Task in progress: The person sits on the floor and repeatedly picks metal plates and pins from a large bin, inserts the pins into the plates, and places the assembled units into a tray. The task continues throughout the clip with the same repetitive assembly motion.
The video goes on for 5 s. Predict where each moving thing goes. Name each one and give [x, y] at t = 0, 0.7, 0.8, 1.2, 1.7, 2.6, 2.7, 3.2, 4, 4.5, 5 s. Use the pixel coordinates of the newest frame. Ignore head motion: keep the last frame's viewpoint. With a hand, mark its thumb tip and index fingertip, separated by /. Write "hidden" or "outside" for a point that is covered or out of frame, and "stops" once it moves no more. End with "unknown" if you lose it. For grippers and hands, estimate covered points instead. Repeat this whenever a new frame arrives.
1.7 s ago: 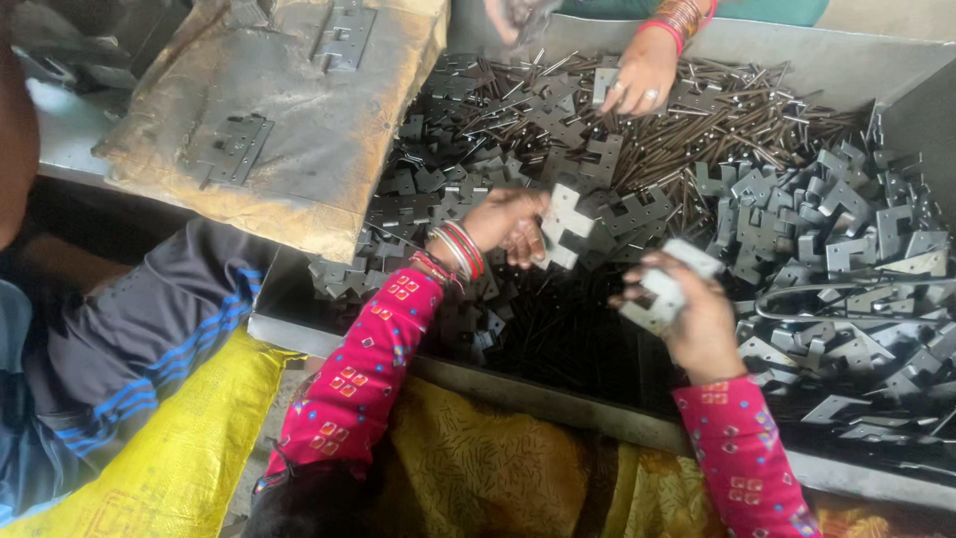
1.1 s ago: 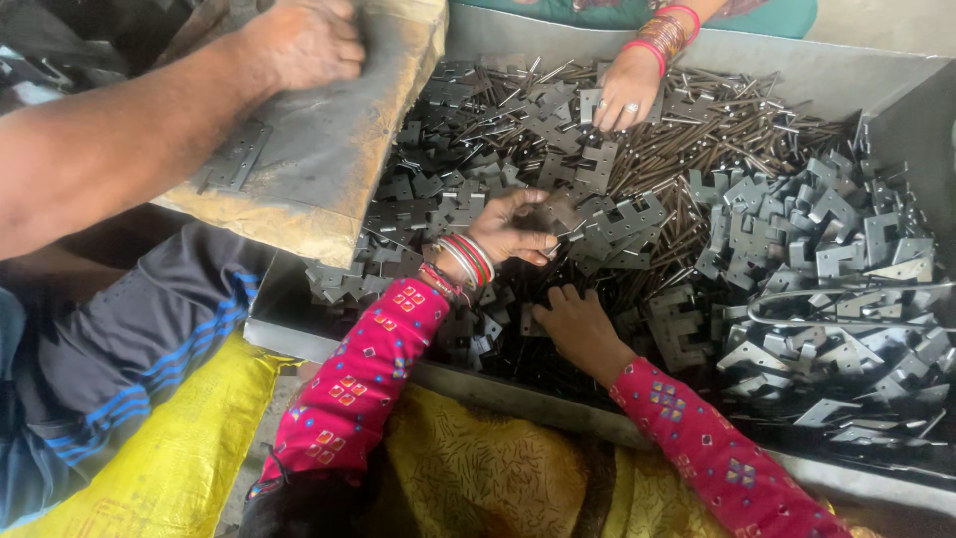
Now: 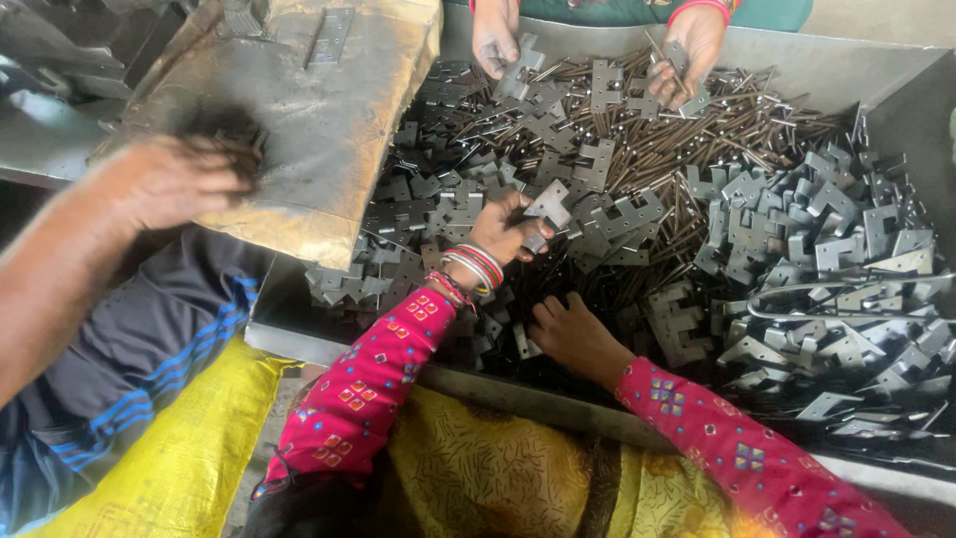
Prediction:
notched metal hinge plate: [547, 211] [597, 250] [550, 222] [362, 108] [283, 155] [283, 155] [283, 155] [283, 155] hidden hidden hidden
bent metal hinge plate: [530, 339] [648, 306] [593, 265] [369, 103] [304, 157] [304, 157] [304, 157] [304, 157] hidden hidden hidden
notched metal hinge plate: hidden hidden hidden hidden hidden hidden hidden [537, 243] [531, 227] [530, 205] [541, 224]
bent metal hinge plate: hidden hidden hidden hidden hidden [564, 327] [572, 326] [688, 255] [556, 338] [553, 347] [709, 287]
left hand: [542, 225]/[542, 214] [616, 270]/[608, 243] [626, 320]/[601, 266] [357, 158]/[348, 130] [500, 211]/[500, 199] [492, 268]/[494, 265] [495, 271]/[495, 272] [537, 233]/[534, 225] [525, 190]/[532, 210] [513, 211]/[521, 186] [539, 215]/[544, 207]
right hand: [546, 341]/[543, 331] [660, 270]/[637, 260] [649, 269]/[609, 267] [606, 340]/[637, 330] [625, 327]/[640, 325] [563, 336]/[572, 323] [573, 334]/[582, 322] [712, 279]/[711, 265] [575, 342]/[570, 336] [565, 370]/[563, 348] [674, 297]/[679, 291]

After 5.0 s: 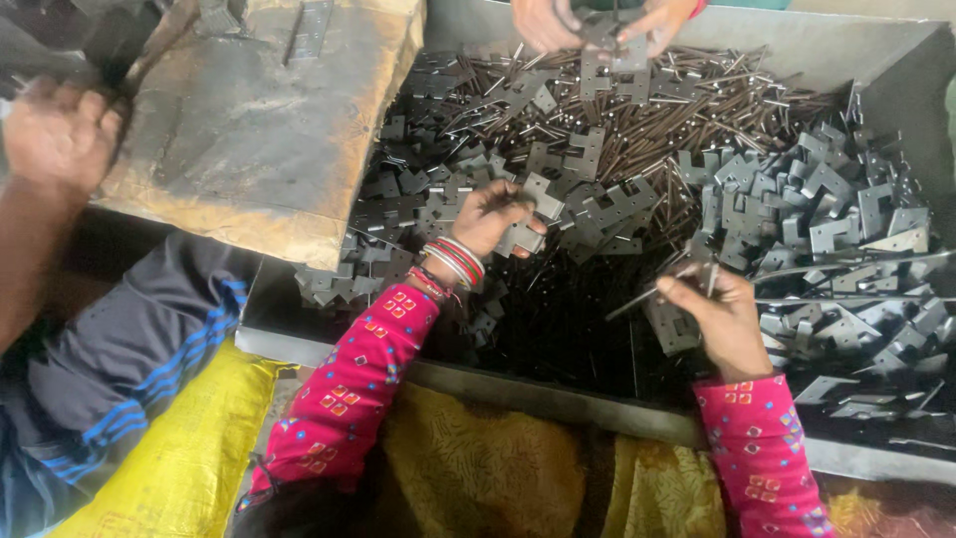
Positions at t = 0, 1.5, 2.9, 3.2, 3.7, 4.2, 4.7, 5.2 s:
notched metal hinge plate: hidden [469, 166] [463, 124] [266, 135] [257, 161] stops
bent metal hinge plate: hidden [641, 292] [469, 117] [276, 130] [278, 161] stops
bent metal hinge plate: hidden hidden [672, 287] [669, 295] [665, 307] [614, 281] [596, 296] [661, 263]
left hand: [526, 206]/[531, 198] [477, 198]/[479, 196] [438, 169]/[442, 149] [264, 142]/[248, 115] [476, 221]/[463, 198] [472, 220]/[456, 198] [462, 208]/[463, 208] [470, 255]/[466, 254]
right hand: [664, 284]/[669, 277] [623, 305]/[612, 294] [632, 321]/[665, 318] [625, 349]/[648, 341] [691, 288]/[678, 281] [598, 290]/[612, 284] [597, 309]/[604, 302] [639, 265]/[635, 261]

